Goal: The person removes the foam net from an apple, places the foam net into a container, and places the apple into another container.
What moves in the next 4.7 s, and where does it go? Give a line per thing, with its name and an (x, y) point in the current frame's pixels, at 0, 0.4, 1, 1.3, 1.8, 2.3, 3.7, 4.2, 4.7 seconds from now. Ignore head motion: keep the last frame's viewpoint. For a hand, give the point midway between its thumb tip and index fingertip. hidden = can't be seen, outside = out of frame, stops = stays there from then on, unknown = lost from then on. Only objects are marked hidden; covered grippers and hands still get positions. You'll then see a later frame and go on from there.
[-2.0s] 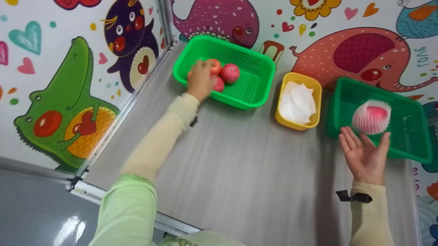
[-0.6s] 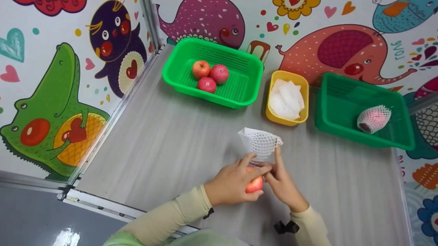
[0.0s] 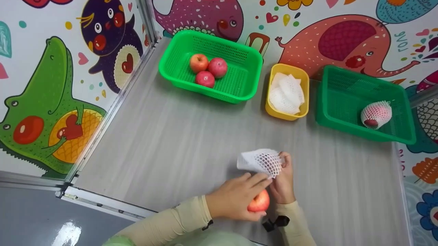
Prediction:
orange-red apple: (258, 200) (257, 206) (246, 155) (253, 168) (254, 170) (251, 161) (349, 106) (336, 106) (336, 106)
red apple: (205, 79) (205, 79) (205, 79) (205, 79) (205, 79) (205, 79) (209, 77) (214, 69) (272, 152)
white foam net: (261, 162) (269, 159) (270, 166) (268, 170) (263, 171) (261, 164) (349, 104) (338, 106) (338, 106)
white foam net: hidden hidden hidden hidden hidden hidden hidden (286, 96) (289, 117)
left hand: (268, 199) (267, 205) (253, 163) (258, 171) (254, 159) (251, 153) (213, 77) (217, 73) (279, 154)
right hand: (274, 157) (274, 156) (265, 167) (258, 171) (259, 174) unknown

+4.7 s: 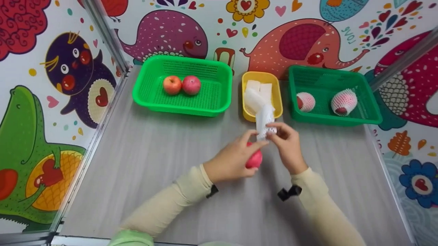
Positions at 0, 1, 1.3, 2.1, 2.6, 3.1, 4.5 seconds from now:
red apple: (253, 157) (253, 189) (248, 187) (262, 217) (240, 173) (252, 179) (334, 106)
white foam net: (264, 121) (264, 163) (259, 162) (270, 179) (274, 176) (268, 181) (333, 105)
left hand: (261, 158) (262, 186) (257, 187) (272, 218) (250, 176) (258, 182) (207, 99)
right hand: (267, 131) (273, 176) (272, 175) (271, 170) (270, 174) (259, 180) (334, 114)

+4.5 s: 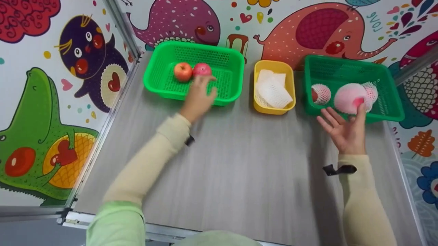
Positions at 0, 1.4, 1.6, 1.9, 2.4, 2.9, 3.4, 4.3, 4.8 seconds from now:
red apple: (351, 99) (336, 84) stops
orange-red apple: (183, 72) hidden (257, 175) (264, 197) (258, 213) (234, 160) (244, 162) (259, 171) (253, 158)
white foam net: (350, 98) (336, 84) stops
white foam net: (273, 90) (264, 128) (259, 138) (266, 153) (272, 170) (269, 163) (268, 170) (262, 172) (259, 159)
right hand: (350, 108) (286, 137) (279, 156) (275, 166) (272, 164) (273, 163) (265, 174) (259, 176) (277, 165)

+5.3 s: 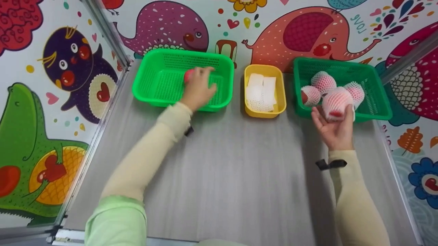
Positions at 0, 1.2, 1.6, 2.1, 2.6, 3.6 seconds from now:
red apple: (192, 77) (234, 121) (250, 197) (248, 216) (236, 201) (259, 222)
white foam net: (261, 96) (269, 109) (261, 168) (250, 177) (255, 176) (258, 182)
left hand: (216, 83) (238, 124) (260, 199) (256, 216) (245, 201) (265, 227)
right hand: (339, 107) (282, 109) (269, 165) (259, 183) (265, 185) (267, 178)

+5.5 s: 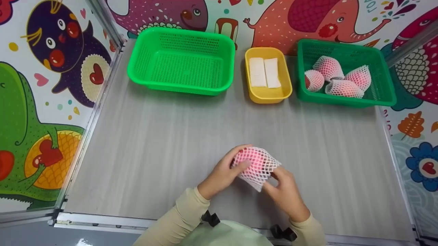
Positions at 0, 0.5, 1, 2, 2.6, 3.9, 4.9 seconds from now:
red apple: (250, 163) (257, 161) (278, 125) (315, 61) stops
white foam net: (257, 167) (256, 163) (277, 126) (317, 61) stops
left hand: (251, 157) (249, 154) (228, 155) (184, 159) (197, 74) (208, 74) (211, 85)
right hand: (260, 174) (267, 160) unknown

